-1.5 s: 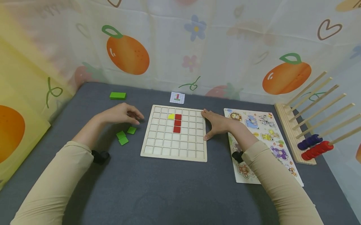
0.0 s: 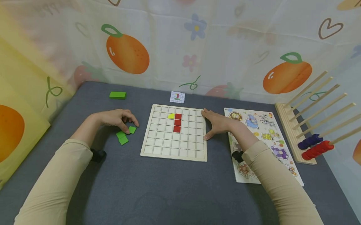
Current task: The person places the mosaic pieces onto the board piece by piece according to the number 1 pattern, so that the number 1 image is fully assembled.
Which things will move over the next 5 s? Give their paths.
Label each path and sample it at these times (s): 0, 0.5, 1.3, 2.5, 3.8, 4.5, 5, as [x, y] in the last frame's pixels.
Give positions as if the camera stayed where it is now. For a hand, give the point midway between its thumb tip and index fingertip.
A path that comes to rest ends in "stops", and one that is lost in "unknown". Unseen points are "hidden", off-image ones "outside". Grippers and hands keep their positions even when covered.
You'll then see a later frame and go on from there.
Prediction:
green square mosaic tile: [132, 130] [132, 130] [131, 127] [149, 126] [167, 132] [168, 135] [168, 135]
left hand: [132, 129] [132, 130] [130, 128] [147, 125] [163, 130] [165, 133] [165, 133]

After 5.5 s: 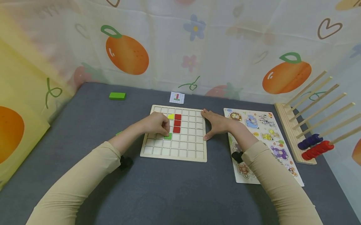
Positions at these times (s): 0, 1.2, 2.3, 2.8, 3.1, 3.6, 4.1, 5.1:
green square mosaic tile: [119, 133] [119, 133] [119, 133] [119, 133] [120, 135] [122, 134] [124, 133] [134, 126]
left hand: [164, 134] [150, 121] [122, 128] [119, 133] [120, 134] [119, 134] [122, 133] [132, 126]

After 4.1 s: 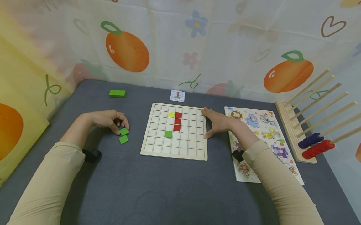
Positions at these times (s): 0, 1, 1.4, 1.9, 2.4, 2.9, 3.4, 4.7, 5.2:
green square mosaic tile: [124, 131] [135, 124] [143, 123] [153, 123] [160, 125] [169, 131] [175, 133] stops
left hand: [122, 131] [132, 124] [141, 123] [150, 124] [157, 126] [165, 131] [171, 134] [172, 136] [166, 128]

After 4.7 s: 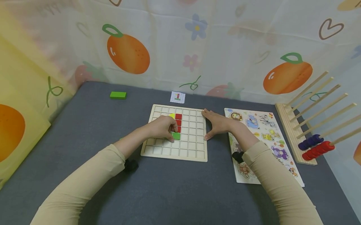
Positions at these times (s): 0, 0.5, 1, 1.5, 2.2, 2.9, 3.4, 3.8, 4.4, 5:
green square mosaic tile: [124, 140] [124, 140] [124, 140] [124, 140] [124, 140] [124, 140] [124, 140] [128, 139] [129, 138] [133, 133]
left hand: [172, 137] [166, 129] [154, 121] [142, 123] [127, 133] [123, 139] [122, 140] [124, 139] [126, 138] [130, 132]

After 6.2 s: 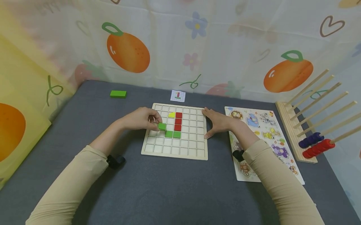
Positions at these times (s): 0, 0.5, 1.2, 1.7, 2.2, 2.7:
green square mosaic tile: [162, 126] [175, 127] [185, 134] [185, 135] [185, 135] hidden
left hand: [156, 127] [170, 128] [179, 135] stops

